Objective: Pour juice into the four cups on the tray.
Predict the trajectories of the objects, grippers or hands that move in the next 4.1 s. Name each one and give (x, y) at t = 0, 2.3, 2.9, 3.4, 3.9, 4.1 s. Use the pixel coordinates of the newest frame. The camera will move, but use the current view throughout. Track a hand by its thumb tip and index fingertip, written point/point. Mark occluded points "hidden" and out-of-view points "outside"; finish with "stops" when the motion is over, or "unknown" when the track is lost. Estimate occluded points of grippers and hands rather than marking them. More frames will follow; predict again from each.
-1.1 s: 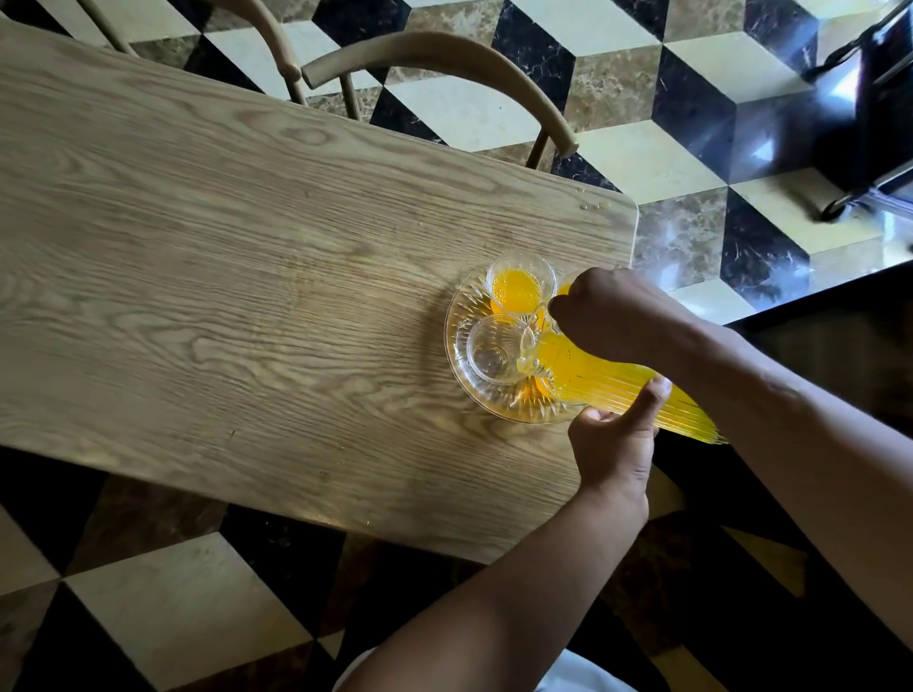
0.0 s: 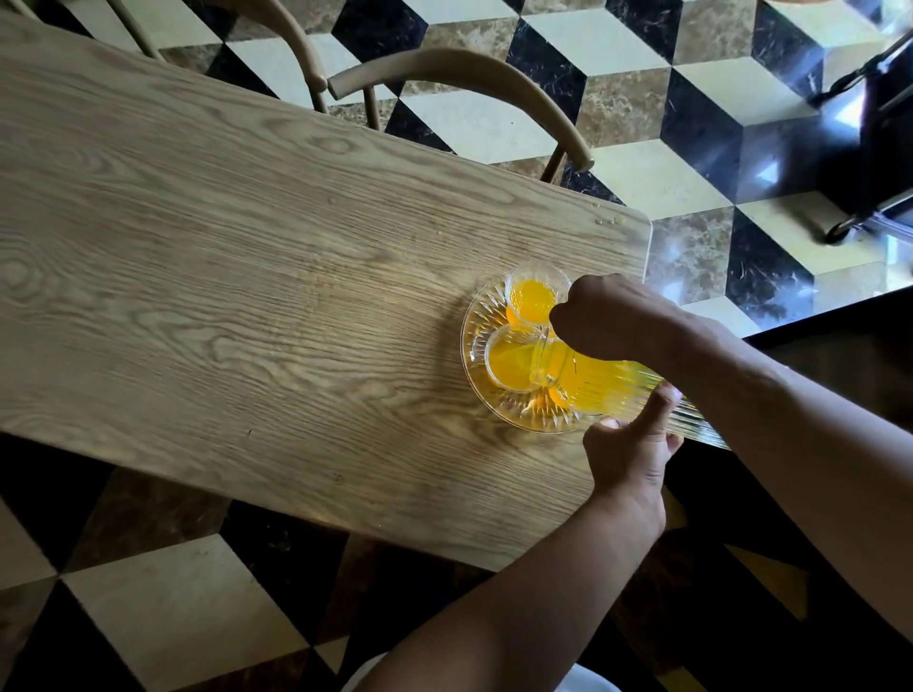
ribbed glass pitcher: (628, 388) (633, 394) (632, 456) (498, 506) (390, 372) (374, 295)
right hand: (574, 314)/(587, 332) (594, 291)/(606, 318) (678, 333)/(669, 411) (533, 443)/(516, 482) (388, 327)/(375, 350) (371, 275)/(354, 308)

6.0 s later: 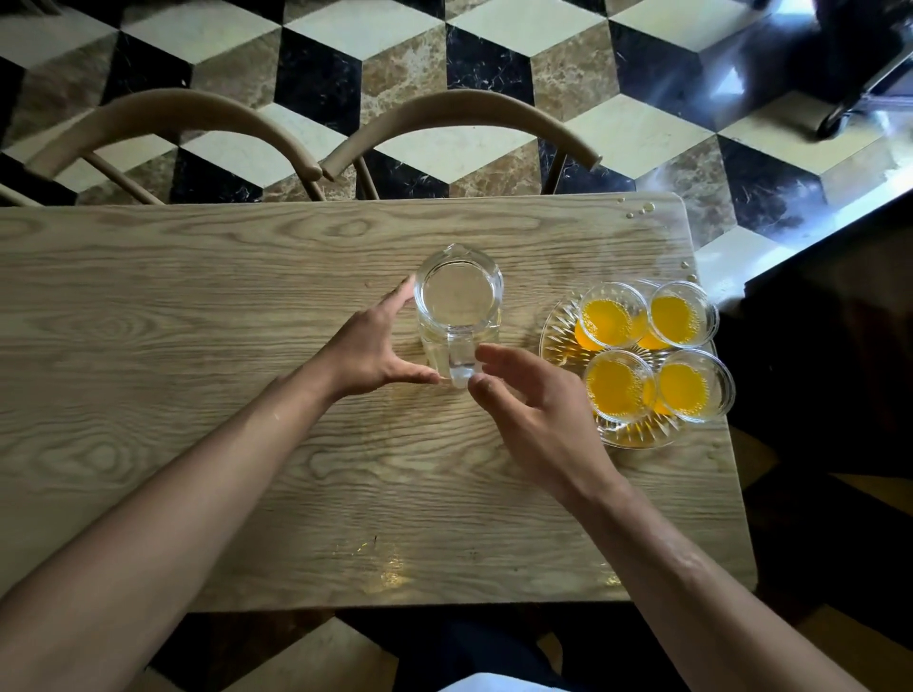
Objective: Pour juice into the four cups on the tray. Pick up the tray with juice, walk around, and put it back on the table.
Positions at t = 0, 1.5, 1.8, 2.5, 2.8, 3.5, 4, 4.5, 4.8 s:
left hand: (442, 382)/(417, 285) (561, 398)/(552, 368) (527, 382)/(504, 354) (540, 357)/(528, 345) (538, 361)/(532, 348) (539, 368)/(533, 355) (537, 426)/(531, 413) (519, 543)/(519, 545) (490, 621)/(490, 631)
right hand: (475, 373)/(479, 340) (770, 391)/(772, 363) (721, 376)/(722, 356) (699, 358)/(701, 360) (699, 358)/(703, 362) (711, 361)/(713, 365) (711, 384)/(715, 385) (672, 432)/(674, 436) (628, 466)/(629, 476)

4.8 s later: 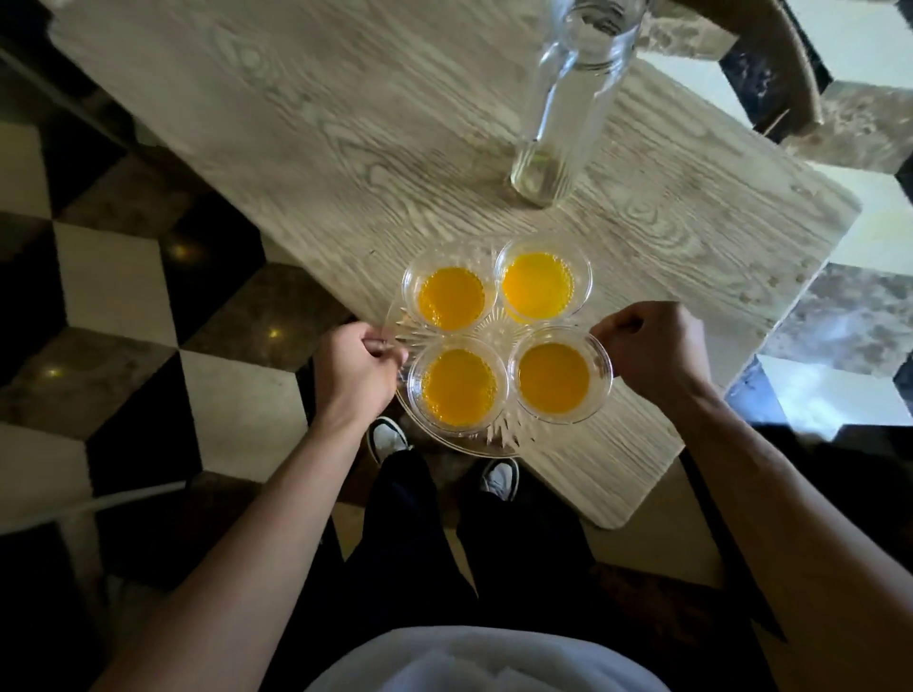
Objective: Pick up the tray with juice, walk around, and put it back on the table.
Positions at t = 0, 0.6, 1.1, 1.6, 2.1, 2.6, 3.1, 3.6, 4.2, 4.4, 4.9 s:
left hand: (403, 352)/(398, 343) (214, 382)/(216, 357) (50, 409)/(42, 394) outside outside outside outside outside outside outside outside
right hand: (603, 336)/(597, 340) (406, 299)/(400, 305) (225, 287)/(199, 296) (90, 290)/(87, 299) (34, 252)/(28, 257) outside outside outside outside outside outside

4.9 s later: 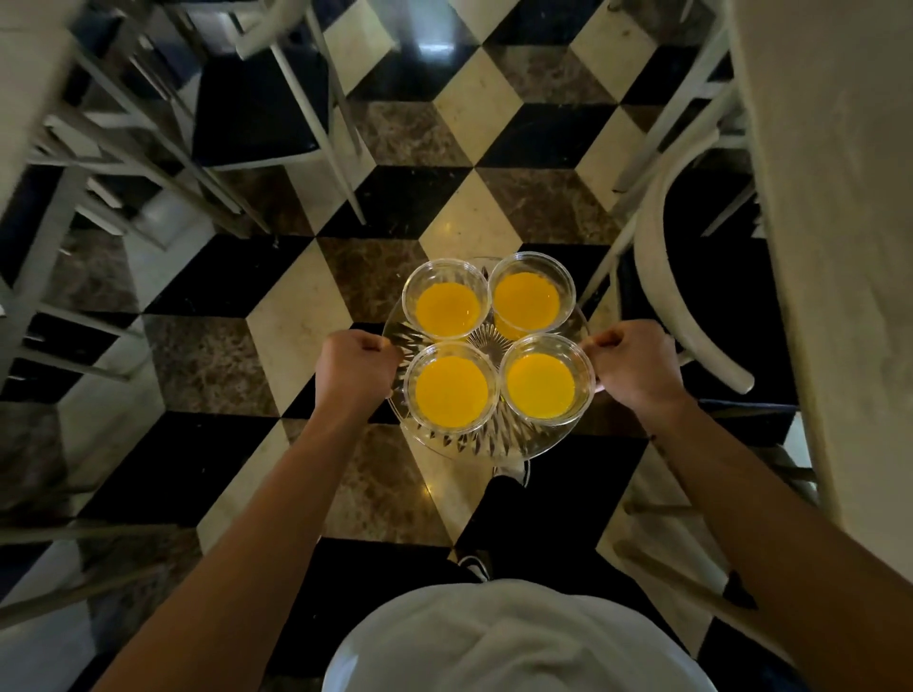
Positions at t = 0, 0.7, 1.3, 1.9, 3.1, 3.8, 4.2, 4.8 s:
left hand: (392, 343)/(399, 354) (423, 206)/(427, 214) (420, 104)/(425, 110) (424, 41)/(434, 29) outside outside outside outside
right hand: (583, 343)/(579, 352) (592, 200)/(587, 200) (567, 114)/(561, 110) (557, 53)/(554, 44) outside outside outside outside

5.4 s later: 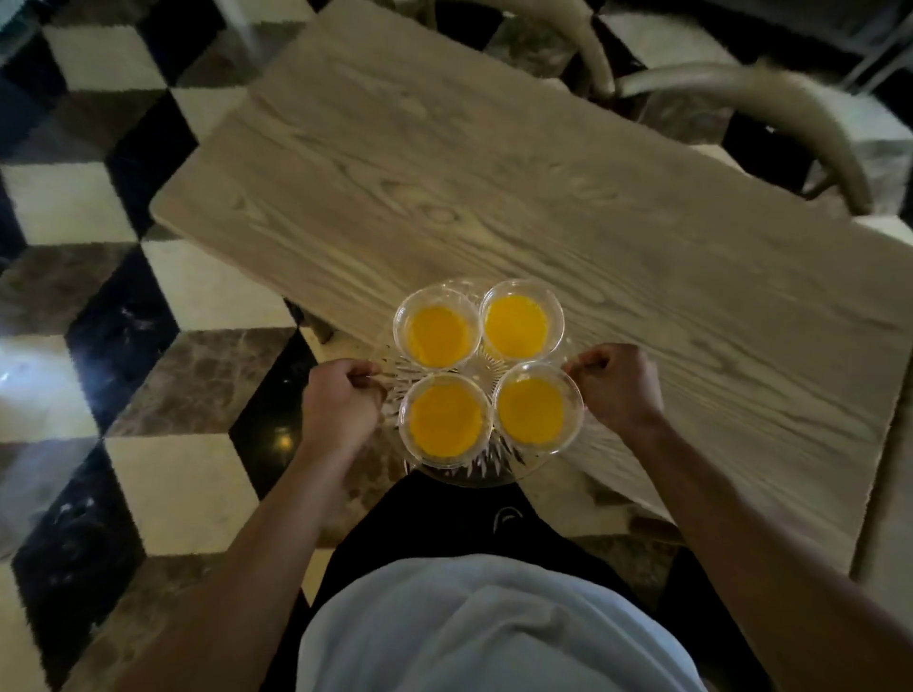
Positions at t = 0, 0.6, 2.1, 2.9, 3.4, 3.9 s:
round glass tray: (479, 382) (508, 324) (519, 246) (527, 241) (528, 235) (528, 229)
left hand: (377, 380)/(384, 365) (427, 283)/(438, 274) (450, 208)/(466, 198) (454, 211)/(472, 198) (468, 202)/(468, 194) (453, 210)/(454, 197)
right hand: (568, 368)/(566, 372) (587, 348)/(583, 350) (578, 284)/(573, 283) (589, 274)/(588, 274) (596, 263)/(586, 268) (583, 271)/(591, 269)

